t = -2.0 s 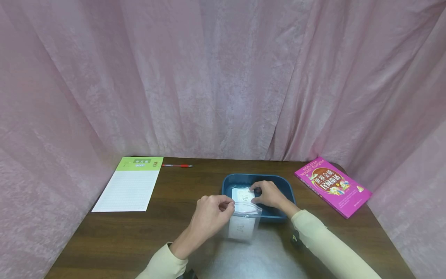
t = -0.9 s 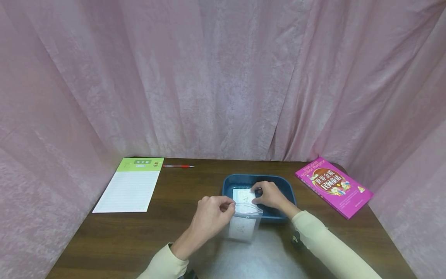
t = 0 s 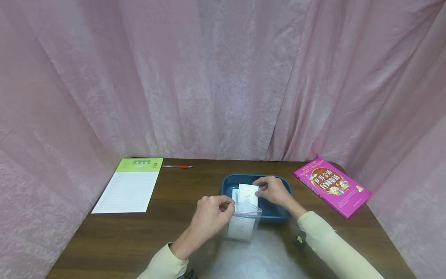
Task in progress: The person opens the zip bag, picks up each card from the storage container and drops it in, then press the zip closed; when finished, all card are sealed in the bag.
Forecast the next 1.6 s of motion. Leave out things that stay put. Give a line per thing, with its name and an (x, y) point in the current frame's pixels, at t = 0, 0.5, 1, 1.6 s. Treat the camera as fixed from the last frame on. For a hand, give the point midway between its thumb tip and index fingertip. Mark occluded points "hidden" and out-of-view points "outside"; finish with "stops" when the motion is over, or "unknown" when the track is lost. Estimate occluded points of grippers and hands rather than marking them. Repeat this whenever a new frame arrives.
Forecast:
white printed card: (248, 195) (248, 194) (250, 190) (253, 186)
right hand: (252, 189) (253, 187) (256, 180) (262, 177)

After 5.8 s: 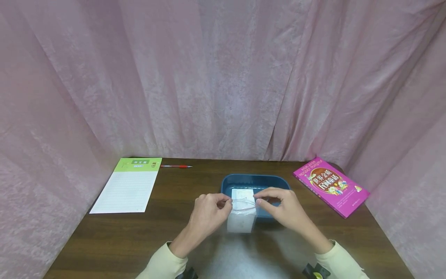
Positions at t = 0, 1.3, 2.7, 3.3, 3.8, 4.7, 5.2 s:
white printed card: (242, 197) (242, 197) (242, 197) (246, 196) (248, 195) (251, 191) (252, 187)
right hand: (253, 198) (250, 191) (248, 195) (249, 190) (253, 186) (256, 181) (258, 177)

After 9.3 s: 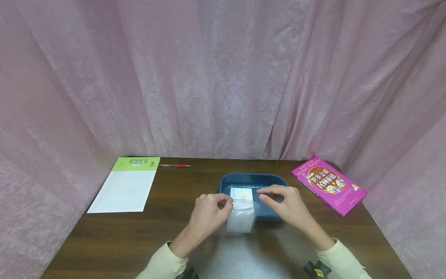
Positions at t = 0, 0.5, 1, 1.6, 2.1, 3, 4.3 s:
right hand: (255, 194) (253, 188) (250, 188) (248, 191) (246, 193) (248, 190) (253, 183)

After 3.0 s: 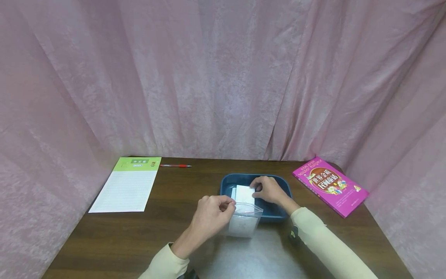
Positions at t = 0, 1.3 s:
right hand: (249, 191) (254, 183)

